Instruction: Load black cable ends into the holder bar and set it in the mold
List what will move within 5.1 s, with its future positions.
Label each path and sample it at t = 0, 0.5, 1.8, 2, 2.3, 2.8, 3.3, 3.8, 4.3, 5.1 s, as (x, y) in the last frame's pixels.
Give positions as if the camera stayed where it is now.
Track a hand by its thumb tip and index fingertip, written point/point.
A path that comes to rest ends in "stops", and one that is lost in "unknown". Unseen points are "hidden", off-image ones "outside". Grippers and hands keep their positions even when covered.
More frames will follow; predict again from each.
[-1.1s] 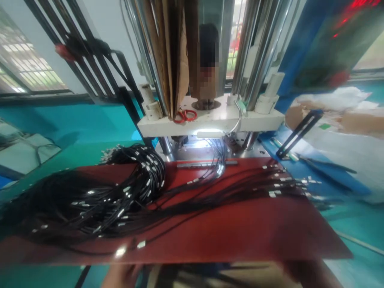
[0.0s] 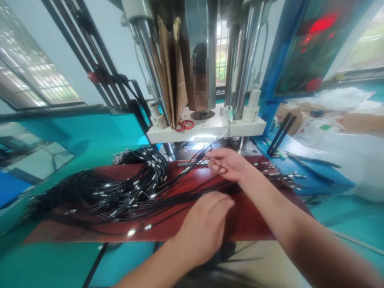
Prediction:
bunch of black cables with bare metal plugs: (201, 192) (200, 191) (195, 183) (195, 182) (195, 183) (196, 184) (200, 170) (227, 173) (204, 168) (212, 164)
bunch of black cables with molded plugs: (195, 162) (203, 156) stops
left hand: (217, 202)/(230, 189) (187, 203)/(191, 191) (189, 189)/(188, 189) (188, 197)/(189, 191) (189, 193)/(189, 190) (188, 194)/(187, 196) (180, 182)/(179, 189) (229, 188)/(233, 180) (220, 179)/(213, 174) (217, 180)/(220, 180)
right hand: (208, 157)/(213, 158) (220, 203)/(206, 181) (206, 183)/(206, 185) (206, 182)/(206, 185) (207, 187)/(203, 186) (207, 188)/(202, 185) (249, 161)/(241, 158) (250, 144)/(236, 142) (225, 154)/(224, 136) (234, 103)/(227, 111)

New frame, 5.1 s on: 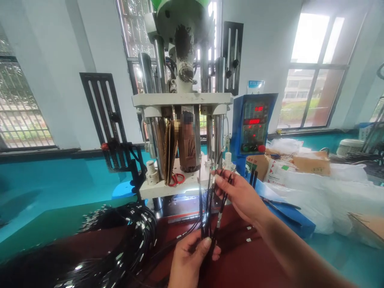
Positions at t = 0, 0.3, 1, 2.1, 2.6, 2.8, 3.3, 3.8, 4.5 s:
metal holder bar: (187, 218) (187, 218) (187, 218) (187, 218) (187, 218) (187, 218) (187, 218) (191, 217) (232, 223)
bunch of black cables with bare metal plugs: (209, 224) (208, 225) (202, 220) (202, 204) (211, 241) (212, 249) (219, 248) (210, 262) (209, 264)
left hand: (213, 238)/(215, 238) (211, 238)/(213, 234) (203, 231)/(205, 228) (200, 218)/(203, 208) outside (229, 268)/(240, 283) (231, 255)/(233, 260) (217, 254)/(215, 254) (222, 255)/(219, 254)
right hand: (217, 177)/(213, 178) (221, 169)/(214, 170) (218, 170)/(215, 158) (184, 179)/(182, 186) (198, 197)/(198, 211) (195, 224)/(195, 231) (203, 224)/(201, 230) (214, 216)/(210, 214) (240, 233)/(234, 233)

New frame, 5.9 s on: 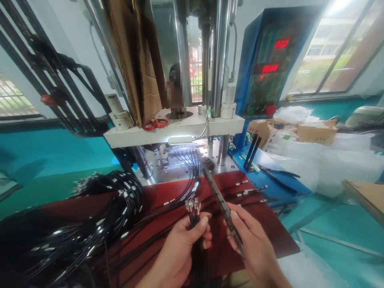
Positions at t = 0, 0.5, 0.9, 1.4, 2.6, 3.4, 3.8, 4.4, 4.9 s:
metal holder bar: (223, 208) (215, 209) (213, 209) (208, 210) (214, 212) (217, 215) (215, 216) (209, 217) (215, 218)
bunch of black cables with bare metal plugs: (195, 228) (193, 231) (198, 230) (198, 231) (197, 236) (197, 242) (201, 250) (200, 254) (203, 255)
left hand: (205, 222)/(205, 219) (211, 223)/(207, 228) (221, 227)/(213, 234) (220, 229)/(212, 236) (214, 220)/(209, 231) (201, 216)/(202, 218) (211, 221)/(206, 229) (211, 224)/(205, 231) (201, 213)/(199, 218)
right hand: (229, 212)/(221, 205) (226, 212)/(219, 204) (223, 214)/(215, 206) (220, 219)/(214, 209) (224, 215)/(217, 207) (229, 217)/(220, 209) (225, 218)/(217, 210) (222, 224)/(213, 213) (225, 220)/(215, 212)

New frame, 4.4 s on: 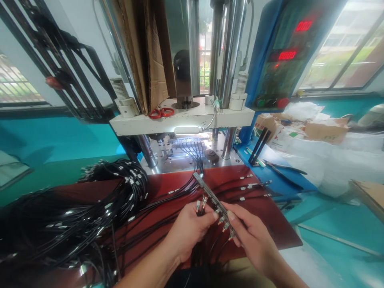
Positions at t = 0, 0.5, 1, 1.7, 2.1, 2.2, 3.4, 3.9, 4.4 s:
metal holder bar: (217, 206) (223, 207) (220, 208) (222, 208) (227, 208) (226, 209) (228, 207) (228, 210) (226, 209)
left hand: (219, 213)/(212, 219) (209, 202)/(206, 206) (212, 206)/(208, 214) (208, 204)/(207, 211) (201, 201)/(200, 198) (203, 200)/(202, 203) (183, 189)/(185, 190) (200, 199)/(198, 200) (207, 195)/(204, 207)
right hand: (229, 214)/(220, 203) (233, 211)/(222, 202) (231, 212)/(220, 203) (232, 211)/(220, 203) (235, 209)/(224, 203) (234, 210)/(223, 203) (239, 211)/(230, 200) (238, 211)/(226, 203) (237, 212)/(225, 202)

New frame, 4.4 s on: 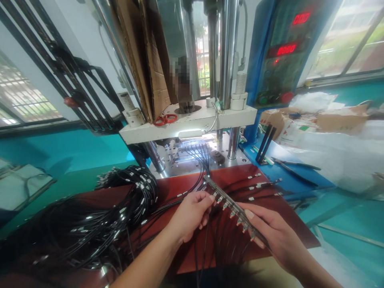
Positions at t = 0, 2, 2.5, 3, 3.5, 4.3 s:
metal holder bar: (235, 210) (233, 197) stops
bunch of black cables with bare metal plugs: (222, 240) (214, 217) (214, 217) (214, 217) (214, 217) (218, 231)
bunch of black cables with molded plugs: (204, 170) (201, 168) (193, 168) (144, 177) (99, 185) hidden
white plastic runner strip: hidden hidden hidden (193, 151) (189, 171) (339, 236)
left hand: (215, 196)/(212, 208) (204, 159)/(208, 160) (200, 159)/(202, 158) unknown

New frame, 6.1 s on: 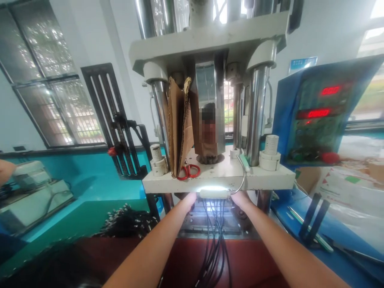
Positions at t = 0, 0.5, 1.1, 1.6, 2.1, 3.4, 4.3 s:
bunch of black cables with bare metal plugs: (215, 240) (215, 254) (219, 252) (220, 252) (219, 252) stops
right hand: (228, 188)/(230, 188) (224, 201)/(226, 197) (228, 202)/(227, 198) (224, 201)/(224, 200) (220, 199)/(222, 197) (207, 200)/(206, 197) (227, 201)/(225, 196)

